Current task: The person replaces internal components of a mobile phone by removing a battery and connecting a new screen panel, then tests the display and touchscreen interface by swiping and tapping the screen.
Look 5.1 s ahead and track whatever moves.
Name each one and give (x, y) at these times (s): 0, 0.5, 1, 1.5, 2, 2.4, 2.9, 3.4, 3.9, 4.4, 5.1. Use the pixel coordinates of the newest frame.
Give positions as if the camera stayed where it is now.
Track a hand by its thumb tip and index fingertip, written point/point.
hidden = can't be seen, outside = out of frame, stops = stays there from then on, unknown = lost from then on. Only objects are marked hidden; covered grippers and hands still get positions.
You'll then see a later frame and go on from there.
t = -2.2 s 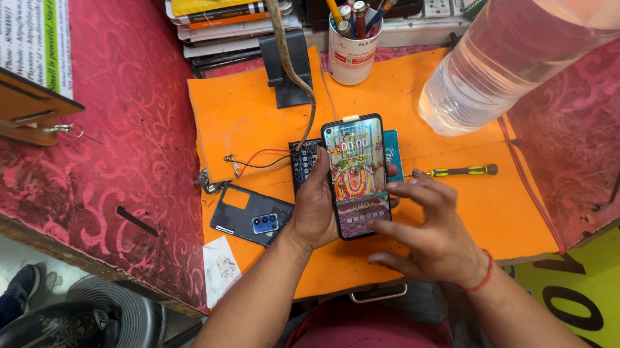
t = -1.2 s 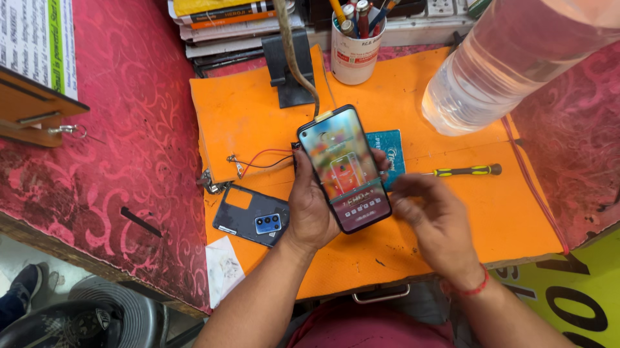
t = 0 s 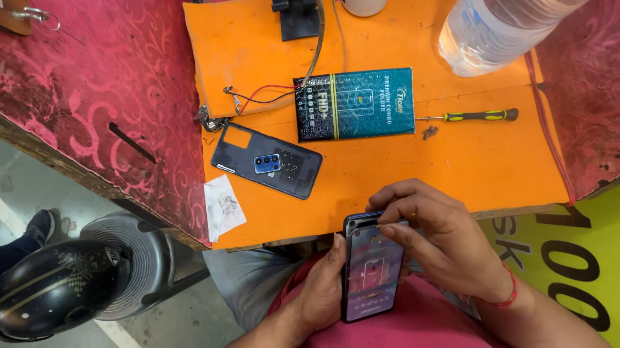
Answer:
smartphone with loose screen panel: (373, 267) (372, 261) (384, 275) (349, 245) (334, 223) (309, 207) (328, 210) (350, 218) (375, 249) (375, 259) (364, 286)
left hand: (334, 234)/(386, 240) (365, 280)/(369, 255) (381, 294)/(390, 277) (347, 260)/(364, 249) (324, 240)/(337, 226) (295, 222)/(299, 200) (316, 223)/(326, 206) (339, 230)/(355, 215) (368, 257)/(382, 247) (379, 276)/(384, 254) (323, 244)/(325, 238)
right hand: (388, 228)/(384, 222) (407, 236)/(386, 228) (401, 229)/(390, 223) (386, 236)/(376, 222) (383, 234)/(379, 225) (385, 228)/(378, 216) (375, 227)/(390, 229) (375, 200)/(372, 195) (390, 194)/(385, 190) (392, 250)/(370, 246) (379, 278)/(359, 272)

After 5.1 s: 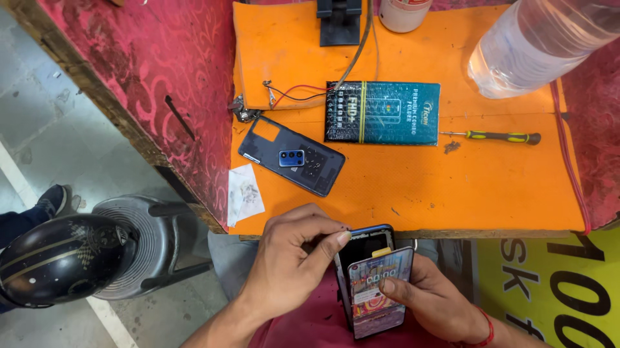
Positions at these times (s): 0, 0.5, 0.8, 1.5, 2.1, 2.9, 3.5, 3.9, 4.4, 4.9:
smartphone with loose screen panel: (374, 282) (390, 261) (380, 266) (413, 219) (429, 203) (399, 218) (386, 230) (350, 173) (346, 169) (347, 182)
left hand: (342, 235)/(343, 231) (352, 236)/(349, 232) (345, 243)/(343, 238) (357, 240)/(354, 232) (358, 248)/(361, 237) (361, 207)/(359, 206) (397, 256)/(400, 247) (348, 187)/(355, 175) (344, 179)/(349, 165) (347, 199)/(355, 179)
right hand: (388, 278)/(368, 272) (406, 259)/(386, 250) (395, 262)/(376, 254) (438, 221)/(417, 205) (462, 199)/(441, 169) (418, 207)/(393, 196) (395, 225)/(378, 223) (446, 196)/(424, 174) (406, 203)/(397, 184) (422, 201)/(412, 182)

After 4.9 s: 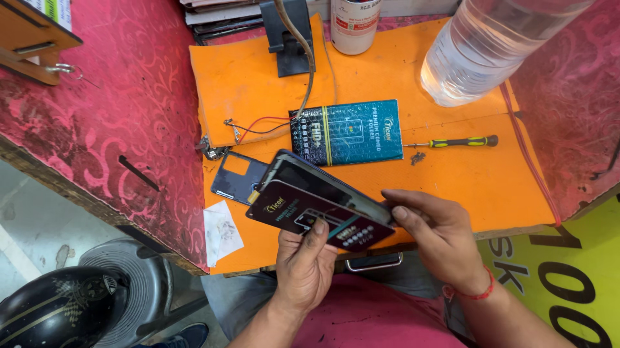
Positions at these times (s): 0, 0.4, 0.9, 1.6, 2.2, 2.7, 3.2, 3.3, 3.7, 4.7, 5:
smartphone with loose screen panel: (321, 205) (332, 220) (340, 223) (347, 198) (350, 181) (350, 149) (344, 136) (343, 134) (340, 133) (351, 143) (352, 143)
left hand: (321, 223)/(326, 202) (334, 240)/(343, 221) (343, 241)/(354, 225) (355, 220)/(330, 175) (318, 168)/(363, 147) (296, 122)/(387, 125) (298, 115)/(374, 117) (297, 113)/(373, 116) (294, 110)/(370, 114) (314, 112)/(375, 123) (314, 111)/(373, 119)
right hand: (397, 213)/(387, 194) (381, 235)/(373, 211) (383, 240)/(373, 209) (351, 250)/(383, 187) (348, 235)/(397, 164) (371, 239)/(378, 202) (373, 194)/(399, 133) (369, 212)/(381, 160) (364, 230)/(365, 193) (358, 211)/(368, 160) (355, 211)/(360, 163)

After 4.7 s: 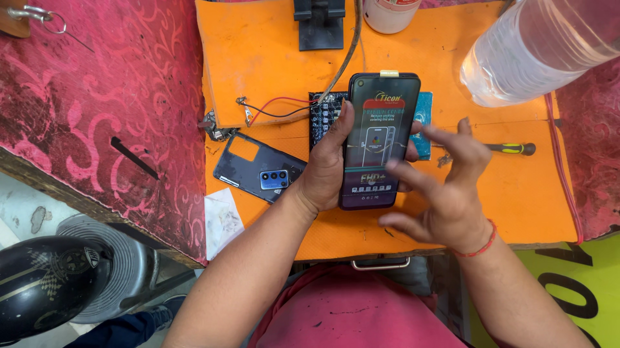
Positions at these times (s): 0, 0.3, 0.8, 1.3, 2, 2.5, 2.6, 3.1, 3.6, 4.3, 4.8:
smartphone with loose screen panel: (377, 141) (377, 141) (375, 141) (377, 140) (361, 129) (371, 133) (361, 129) (353, 124) (354, 122) (353, 122) (350, 126)
left hand: (339, 99)/(407, 120) (339, 99)/(406, 115) (338, 99)/(405, 116) (339, 100)/(403, 115) (314, 93)/(396, 107) (323, 96)/(404, 115) (312, 95)/(396, 109) (300, 94)/(389, 102) (304, 93)/(391, 102) (301, 93)/(392, 102) (294, 99)/(385, 101)
right hand: (373, 219)/(394, 163) (370, 217)/(383, 165) (369, 222)/(384, 170) (368, 217)/(380, 167) (363, 242)/(366, 200) (383, 198)/(417, 133) (377, 209)/(403, 147) (367, 232)/(379, 190) (369, 231)/(383, 188) (376, 223)/(393, 179) (397, 182)/(406, 158)

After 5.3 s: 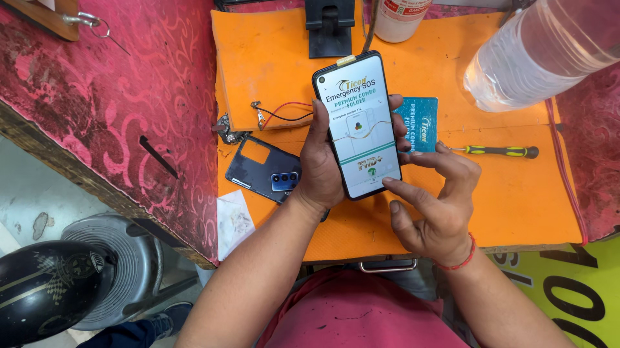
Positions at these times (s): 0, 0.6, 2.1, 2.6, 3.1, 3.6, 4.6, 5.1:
left hand: (306, 101)/(393, 104) (310, 99)/(397, 105) (320, 106)/(402, 107) (314, 105)/(400, 107) (314, 107)/(400, 110) (316, 105)/(401, 106) (310, 105)/(397, 109) (309, 104)/(395, 107)
right hand: (388, 200)/(386, 179) (386, 198)/(389, 175) (347, 228)/(368, 161) (353, 221)/(386, 147) (356, 232)/(375, 172) (350, 228)/(368, 167) (361, 217)/(387, 165) (360, 220)/(380, 175)

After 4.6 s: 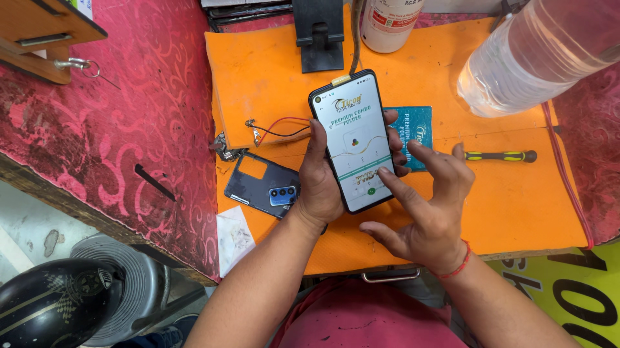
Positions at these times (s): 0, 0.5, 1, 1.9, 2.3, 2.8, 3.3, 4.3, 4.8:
smartphone with loose screen panel: (354, 141) (352, 140) (355, 140) (353, 141) (351, 138) (351, 140) (353, 147) (372, 159) (375, 161)
left hand: (300, 120)/(388, 118) (299, 119)/(386, 117) (299, 120)/(388, 118) (297, 120)/(386, 118) (295, 119)/(385, 115) (295, 120)/(384, 116) (297, 123)/(386, 121) (327, 128)/(395, 119) (331, 132)/(398, 132)
right hand: (358, 228)/(380, 174) (356, 230)/(374, 184) (384, 219)/(403, 196) (394, 209)/(385, 191) (405, 209)/(394, 198) (403, 212)/(389, 200) (407, 190)/(418, 173) (347, 217)/(377, 136) (344, 216)/(371, 133)

